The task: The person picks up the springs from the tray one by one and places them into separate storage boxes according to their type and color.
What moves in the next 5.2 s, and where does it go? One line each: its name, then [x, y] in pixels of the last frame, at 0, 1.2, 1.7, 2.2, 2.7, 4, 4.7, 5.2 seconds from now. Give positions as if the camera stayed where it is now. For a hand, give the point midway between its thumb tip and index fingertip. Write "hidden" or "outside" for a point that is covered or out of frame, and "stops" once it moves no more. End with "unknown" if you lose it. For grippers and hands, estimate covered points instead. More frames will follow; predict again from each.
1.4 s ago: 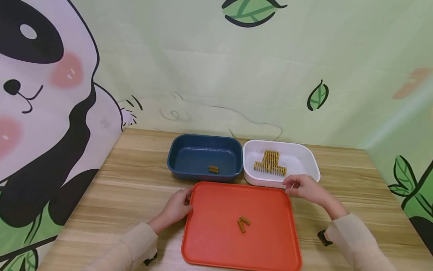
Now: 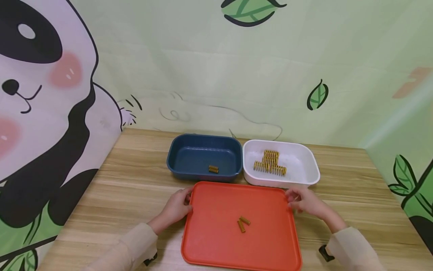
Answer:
left hand: [192, 191] [192, 191] [192, 191] [192, 191] [195, 189] [218, 202] [228, 210] [234, 214]

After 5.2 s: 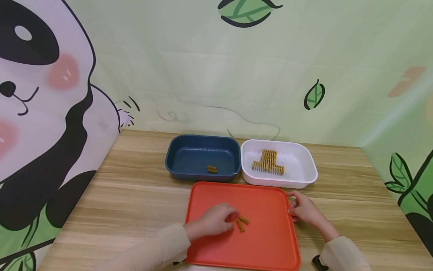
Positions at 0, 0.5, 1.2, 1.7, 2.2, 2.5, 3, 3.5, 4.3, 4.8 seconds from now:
small yellow spring: [244, 220] [244, 220] [244, 220] [244, 220] [245, 221] [245, 220] [244, 218] [243, 214] [241, 208] [239, 204]
small yellow spring: [240, 226] [240, 226] [240, 226] [240, 226] [241, 227] [238, 229] [230, 233] [222, 237] [204, 251] [193, 257]
left hand: [233, 214] [236, 211] [240, 211] [241, 211] [241, 213] [240, 213] [239, 213] [239, 208] [237, 203] [235, 199]

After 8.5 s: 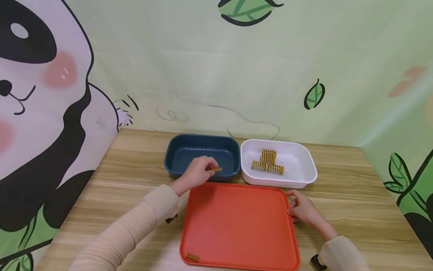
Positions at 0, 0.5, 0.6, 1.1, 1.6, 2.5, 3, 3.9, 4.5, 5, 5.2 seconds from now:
small yellow spring: [216, 169] [213, 167] [212, 166] [209, 163] [206, 164] stops
left hand: [214, 168] [210, 165] [210, 164] [206, 162] [203, 162] [201, 160] stops

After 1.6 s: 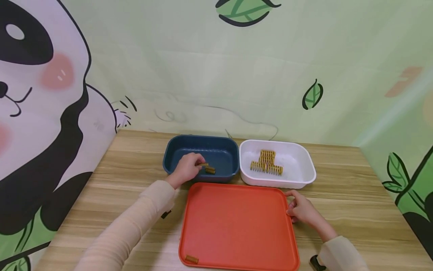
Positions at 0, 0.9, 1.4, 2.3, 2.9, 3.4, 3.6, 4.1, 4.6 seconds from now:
small yellow spring: [204, 165] [202, 163] [202, 162] [204, 159] [204, 161] [204, 162] [203, 162] [202, 160] [201, 157]

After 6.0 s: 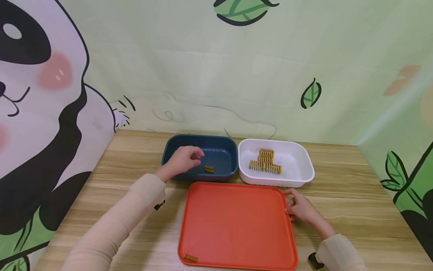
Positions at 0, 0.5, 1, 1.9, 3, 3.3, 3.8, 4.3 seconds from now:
left hand: [201, 158] [201, 166] [200, 172] [200, 186] [201, 206] [199, 211] [199, 217] [199, 223]

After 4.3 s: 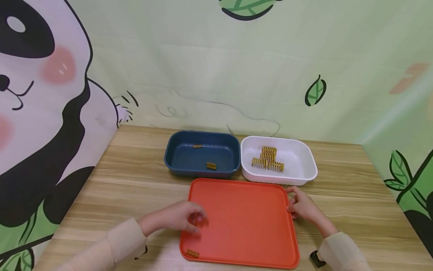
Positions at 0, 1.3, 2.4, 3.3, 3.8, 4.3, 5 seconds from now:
small yellow spring: [193, 254] [193, 254] [196, 250] [199, 244] [202, 236] [206, 224] [207, 208]
left hand: [201, 219] [196, 236] [196, 237] [198, 235] [203, 230] [205, 218] [206, 204]

